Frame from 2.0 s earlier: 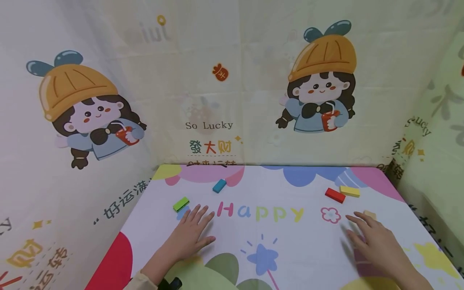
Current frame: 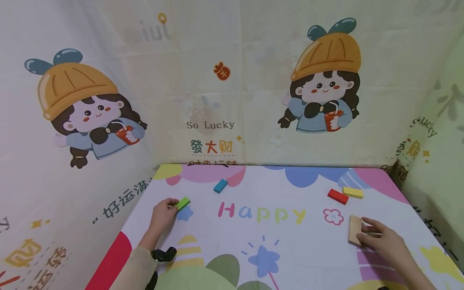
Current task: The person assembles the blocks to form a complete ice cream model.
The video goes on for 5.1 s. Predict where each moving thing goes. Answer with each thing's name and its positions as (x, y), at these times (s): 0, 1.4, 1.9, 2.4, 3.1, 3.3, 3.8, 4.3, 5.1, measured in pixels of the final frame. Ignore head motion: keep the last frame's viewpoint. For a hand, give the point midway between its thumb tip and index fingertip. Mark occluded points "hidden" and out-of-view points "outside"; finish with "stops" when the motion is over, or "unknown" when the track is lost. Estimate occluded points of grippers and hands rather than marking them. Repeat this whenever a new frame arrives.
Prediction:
natural wooden block: (355, 230) (325, 236) (314, 238) (306, 240) (296, 243) (292, 244) (286, 247) (283, 248) (283, 249)
green block: (182, 204) (192, 207) (203, 207) (220, 207) (246, 206) (252, 207) (261, 210) (278, 216) (278, 215)
left hand: (175, 207) (185, 210) (197, 209) (214, 210) (241, 209) (246, 208) (257, 210) (273, 215) (268, 217)
right hand: (361, 229) (328, 236) (319, 238) (311, 240) (299, 244) (296, 245) (289, 248) (286, 248) (291, 223)

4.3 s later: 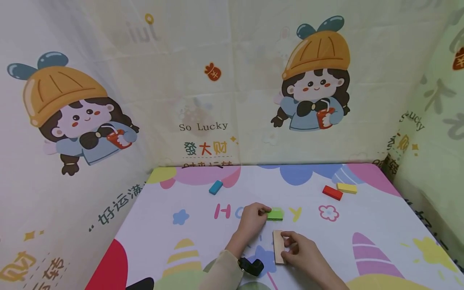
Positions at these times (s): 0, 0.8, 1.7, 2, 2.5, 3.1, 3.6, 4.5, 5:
green block: (274, 215) (274, 215) (276, 224) stops
red block: (333, 193) (333, 193) (333, 193) (333, 193) (333, 193) (333, 193) (331, 191) (321, 193) (312, 195)
left hand: (269, 215) (264, 217) (267, 227) (268, 229) (275, 237) (283, 251) stops
right hand: (282, 247) (286, 222) (288, 232) (288, 235) (290, 233) (311, 213) (338, 197) (332, 199) (321, 201)

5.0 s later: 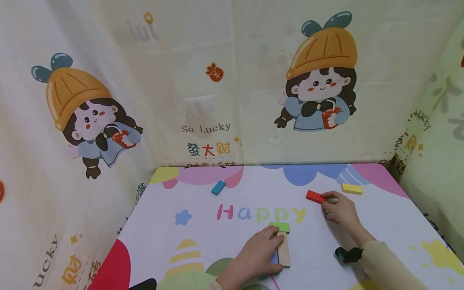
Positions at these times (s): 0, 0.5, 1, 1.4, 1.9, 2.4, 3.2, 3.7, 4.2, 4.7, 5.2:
red block: (316, 197) (304, 200) (295, 205) (288, 208) (281, 210) (281, 210) (282, 216) (282, 221) stops
left hand: (286, 257) (286, 256) (286, 256) (285, 256) (286, 255) (272, 209) (269, 214) (270, 219) (278, 229) (294, 254) (293, 259)
right hand: (325, 202) (314, 205) (305, 209) (297, 211) (290, 212) (297, 204) (296, 213) (297, 218) (298, 220) (306, 218) (329, 212)

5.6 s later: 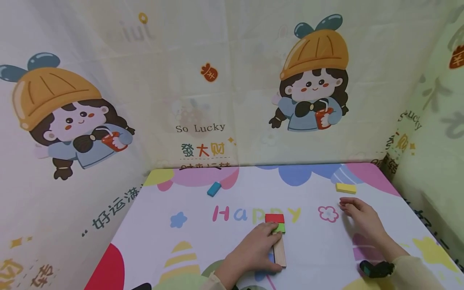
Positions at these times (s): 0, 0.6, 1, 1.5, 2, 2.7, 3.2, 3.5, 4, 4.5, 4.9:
yellow block: (346, 188) (346, 188) (346, 188) (345, 188) (341, 188) (330, 189) (322, 191) (316, 192) (308, 192) (296, 196) (291, 197)
right hand: (346, 203) (366, 192) (360, 192) (358, 192) (354, 193) (342, 194) (335, 196) (328, 197) (318, 197) (307, 200) (302, 201)

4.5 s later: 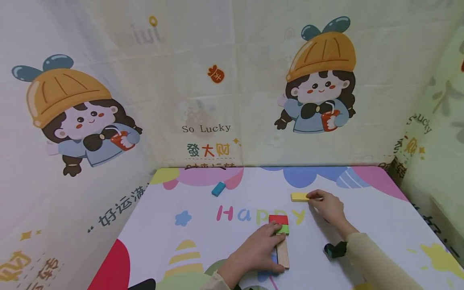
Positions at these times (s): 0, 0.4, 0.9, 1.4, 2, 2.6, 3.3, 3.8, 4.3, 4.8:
yellow block: (300, 197) (295, 198) (288, 199) (282, 200) (283, 201) (280, 202) (278, 206) (278, 209) stops
left hand: (289, 256) (289, 257) (289, 257) (290, 256) (267, 201) (267, 199) unknown
right hand: (311, 201) (306, 203) (298, 204) (293, 203) (304, 192) (302, 192) (300, 197) (299, 200) (297, 206) (284, 223)

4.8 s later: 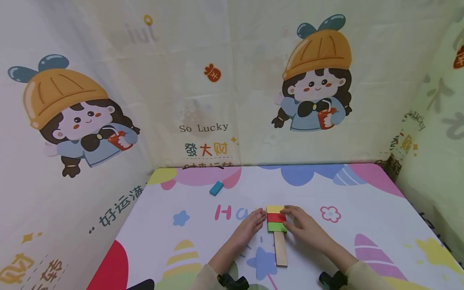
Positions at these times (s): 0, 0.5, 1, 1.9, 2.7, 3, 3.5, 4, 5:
blue block: (216, 188) (216, 188) (216, 188) (217, 188) (221, 189) (226, 190) (237, 192) (247, 194) (262, 197)
left hand: (263, 213) (249, 205) (234, 196) (213, 192) (220, 194) (224, 195) (234, 197) (244, 198) (258, 200)
right hand: (281, 221) (277, 243) stops

